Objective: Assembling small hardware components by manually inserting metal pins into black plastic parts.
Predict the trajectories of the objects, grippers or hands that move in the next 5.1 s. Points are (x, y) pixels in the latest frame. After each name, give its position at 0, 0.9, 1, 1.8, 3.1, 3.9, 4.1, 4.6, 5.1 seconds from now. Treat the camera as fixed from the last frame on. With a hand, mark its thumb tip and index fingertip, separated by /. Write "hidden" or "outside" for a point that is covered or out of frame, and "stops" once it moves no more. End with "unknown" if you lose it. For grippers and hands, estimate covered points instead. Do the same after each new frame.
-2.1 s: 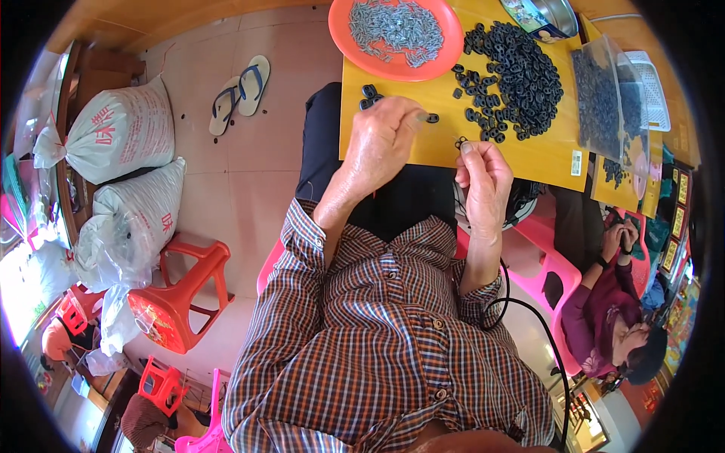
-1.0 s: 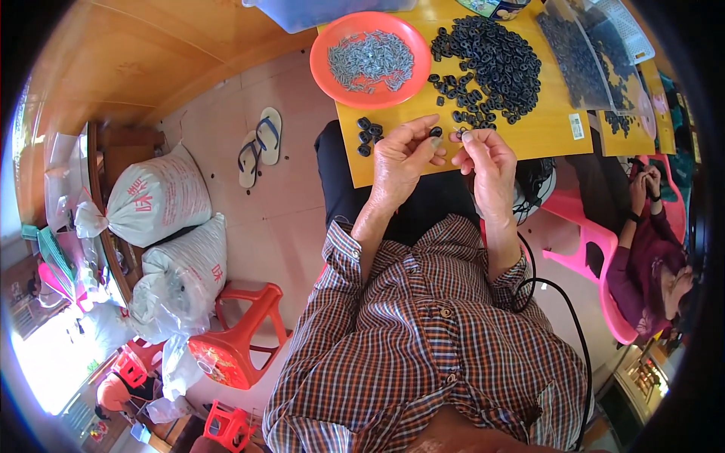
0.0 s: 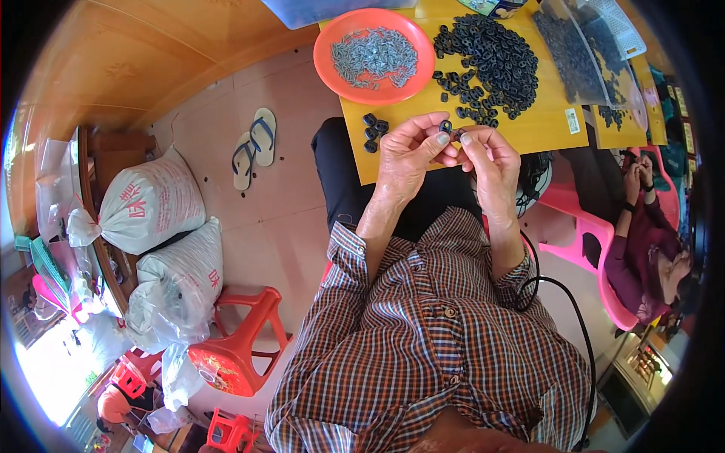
black plastic cap piece: (445, 127) (450, 128) (450, 128) (458, 134) (457, 134) (451, 128) stops
left hand: (441, 136)/(443, 116) (445, 138)/(447, 118) (446, 138)/(448, 118) (456, 144)/(459, 124) (455, 147)/(458, 125) (442, 135)/(453, 118) (444, 135)/(451, 117) (444, 137)/(449, 120) (443, 137)/(446, 116)

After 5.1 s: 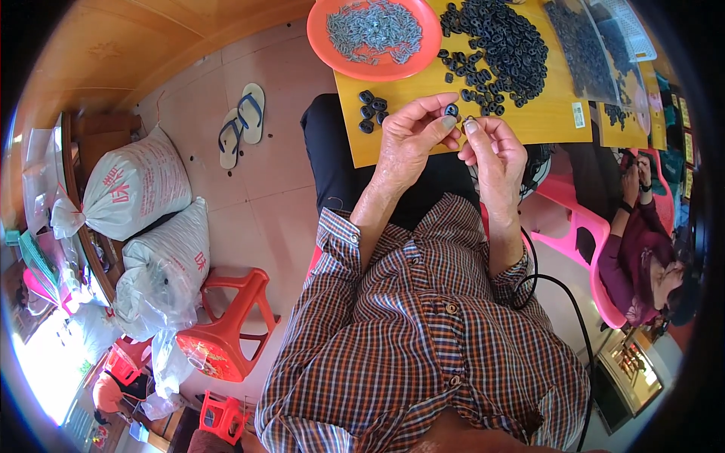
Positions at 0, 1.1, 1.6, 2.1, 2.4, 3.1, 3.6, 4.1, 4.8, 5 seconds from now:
black plastic cap piece: (451, 111) (460, 118) (459, 119) (457, 118) (460, 119) (460, 118) (460, 119) stops
left hand: (448, 121)/(451, 98) (458, 128)/(463, 107) (457, 130)/(463, 109) (455, 129)/(459, 107) (457, 131)/(461, 112) (459, 129)/(462, 112) (458, 129)/(461, 109) (457, 130)/(462, 113) (455, 135)/(461, 120) (455, 135)/(461, 119)

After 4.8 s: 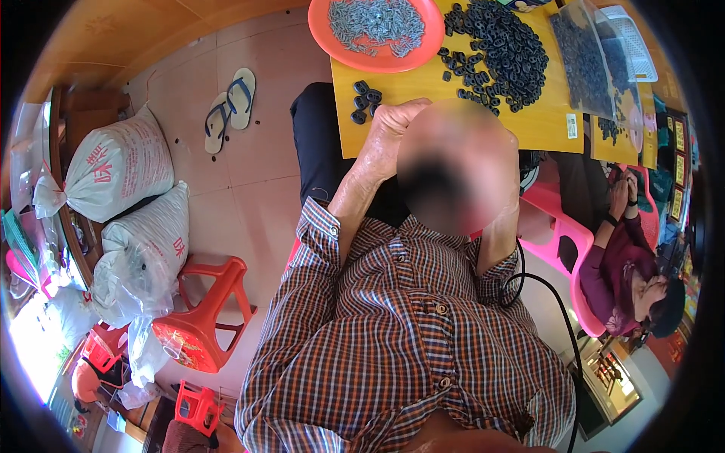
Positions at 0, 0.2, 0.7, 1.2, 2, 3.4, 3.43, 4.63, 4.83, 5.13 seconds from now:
black plastic cap piece: (454, 122) (453, 123) (452, 114) (449, 114) hidden hidden hidden hidden hidden (476, 127)
black plastic ring piece with pin: (459, 126) (458, 128) (459, 117) (469, 119) (462, 120) (473, 128) (473, 127) (477, 139) (487, 137) (501, 138)
left hand: (449, 133)/(456, 119) (449, 133)/(456, 118) (448, 127)/(456, 106) (449, 120)/(454, 111) (448, 115)/(451, 121) (462, 122)/(462, 131) (462, 122)/(461, 131) (472, 136)/(468, 139) (471, 129)/(476, 134) (470, 133)/(483, 112)
right hand: (463, 132)/(461, 133) (461, 127)/(460, 132) (464, 122)/(457, 123) (475, 125)/(466, 121) (472, 133)/(473, 108) (487, 140)/(483, 131) (489, 139)/(482, 132) (485, 143)/(481, 155) (493, 143)/(486, 153) (509, 144)/(499, 147)

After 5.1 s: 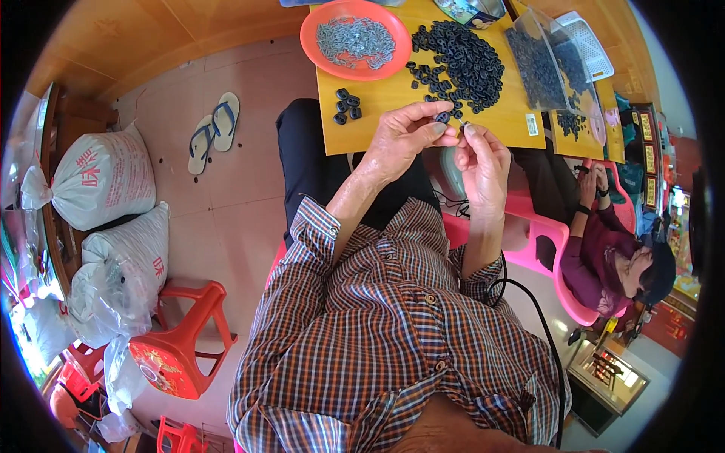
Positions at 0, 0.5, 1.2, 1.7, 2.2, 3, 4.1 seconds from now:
black plastic ring piece with pin: (466, 126) (461, 125) (453, 121) (451, 122) (452, 124) (449, 126) (443, 130)
right hand: (473, 130)/(465, 134) (470, 127)/(464, 137) (457, 124)/(454, 134) (456, 126)/(453, 132) (455, 126)/(452, 133) (453, 129)/(451, 134) (448, 131)/(445, 140)

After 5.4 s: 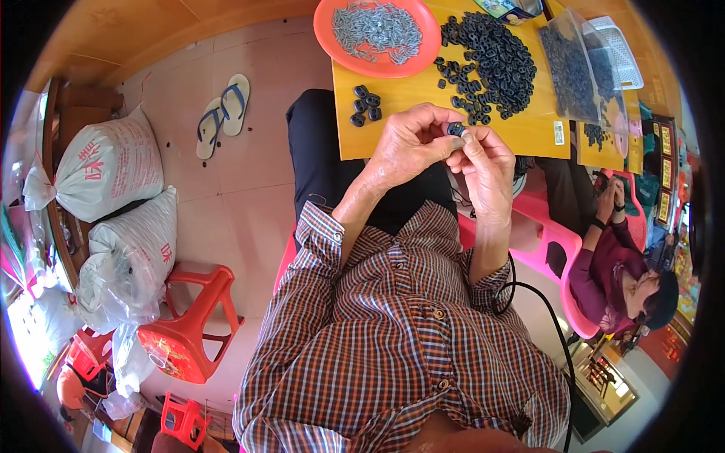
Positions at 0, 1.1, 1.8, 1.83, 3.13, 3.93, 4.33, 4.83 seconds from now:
black plastic ring piece: hidden (454, 100) hidden hidden (431, 123) (433, 125) stops
left hand: (457, 140)/(459, 121) (369, 121)/(369, 105) (369, 122)/(370, 103) (369, 122)/(369, 103) (425, 126)/(423, 122) (425, 127)/(427, 128) (424, 128)/(427, 128) (426, 134)/(422, 133)
right hand: (469, 133)/(460, 134) (445, 111)/(449, 106) (438, 90)/(444, 90) (439, 89)/(444, 89) (441, 122)/(438, 129) (442, 130)/(438, 136) (444, 128)/(440, 137) (440, 133)/(435, 134)

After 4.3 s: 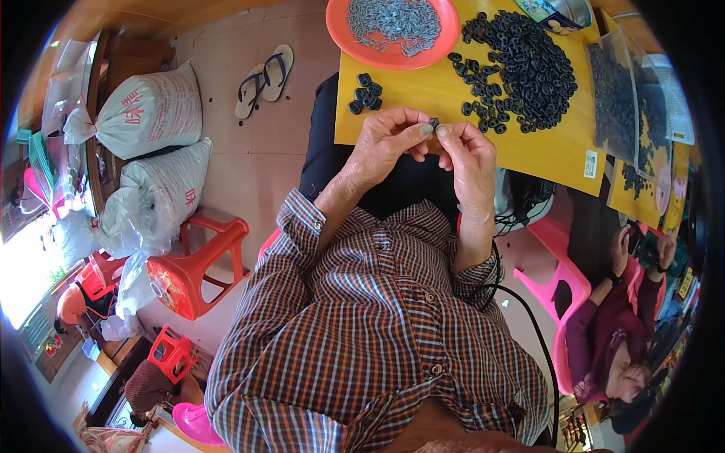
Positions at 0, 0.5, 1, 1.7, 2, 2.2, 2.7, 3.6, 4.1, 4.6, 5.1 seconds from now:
black plastic ring piece: (434, 122) (434, 128) (437, 131) (444, 125) (445, 124) (444, 125) (444, 123) (445, 123) (452, 116) (446, 112) (445, 112)
left hand: (423, 125)/(429, 125) (426, 132)/(425, 130) (430, 132)/(431, 134) (410, 83)/(399, 54) (407, 84)/(395, 56) (409, 82)/(397, 54) (411, 85)/(400, 54) (397, 74)/(401, 66) (424, 102)/(437, 105) stops
right hand: (444, 128)/(441, 137) (440, 133)/(437, 133) (444, 134)/(441, 138) (449, 129)/(446, 132) (450, 128)/(447, 132) (449, 128)/(446, 132) (448, 127)/(446, 132) (451, 127)/(448, 130) (457, 122)/(452, 127) (451, 118)/(447, 122) (449, 119)/(446, 122)

